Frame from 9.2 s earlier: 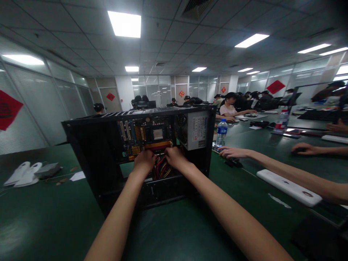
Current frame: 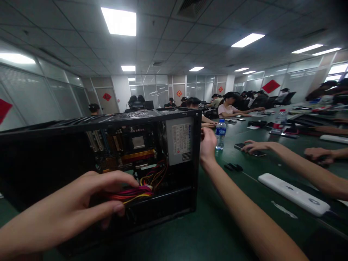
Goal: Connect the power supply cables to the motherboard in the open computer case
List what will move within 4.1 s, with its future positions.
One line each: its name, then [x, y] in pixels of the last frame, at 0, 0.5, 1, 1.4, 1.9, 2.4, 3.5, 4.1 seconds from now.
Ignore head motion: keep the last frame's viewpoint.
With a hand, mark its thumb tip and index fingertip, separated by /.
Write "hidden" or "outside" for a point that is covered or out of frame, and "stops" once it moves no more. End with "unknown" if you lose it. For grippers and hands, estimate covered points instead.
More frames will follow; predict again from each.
multicolored power supply cable bundle: [130, 193] [134, 183] [138, 164] [141, 181] [139, 182] [143, 181] [148, 174] [145, 182]
left hand: [117, 208]/[132, 186] [138, 192]/[145, 164] [128, 174]/[125, 147] [132, 175]/[131, 148] [127, 173]/[128, 151] [129, 178]/[132, 151] [130, 187]/[138, 158] [127, 185]/[137, 160]

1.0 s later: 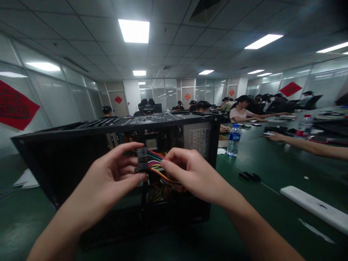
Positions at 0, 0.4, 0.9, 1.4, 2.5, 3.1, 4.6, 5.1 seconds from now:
multicolored power supply cable bundle: [157, 165] [161, 182] [159, 183] [162, 182] [168, 176] [164, 183] [155, 184] [153, 186]
left hand: [149, 174]/[144, 148] [153, 176]/[149, 149] [148, 173]/[148, 151] [149, 179]/[151, 152] [149, 187]/[158, 159] [146, 185]/[157, 161] [146, 172]/[151, 172] [147, 175]/[150, 175]
right hand: [159, 164]/[161, 171] [151, 164]/[154, 170] [153, 162]/[152, 165] [154, 164]/[148, 153] [155, 184]/[143, 157] [154, 174]/[141, 156] [166, 172]/[162, 173] [166, 175]/[160, 174]

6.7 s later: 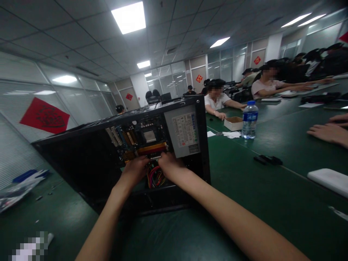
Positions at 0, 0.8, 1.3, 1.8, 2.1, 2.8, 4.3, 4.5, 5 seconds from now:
right hand: [165, 165]/[161, 163] [162, 166]/[160, 166] [160, 163]/[158, 162] [159, 162]/[157, 161] [157, 162]/[157, 162] [159, 161]/[158, 159] [163, 161]/[164, 164] stops

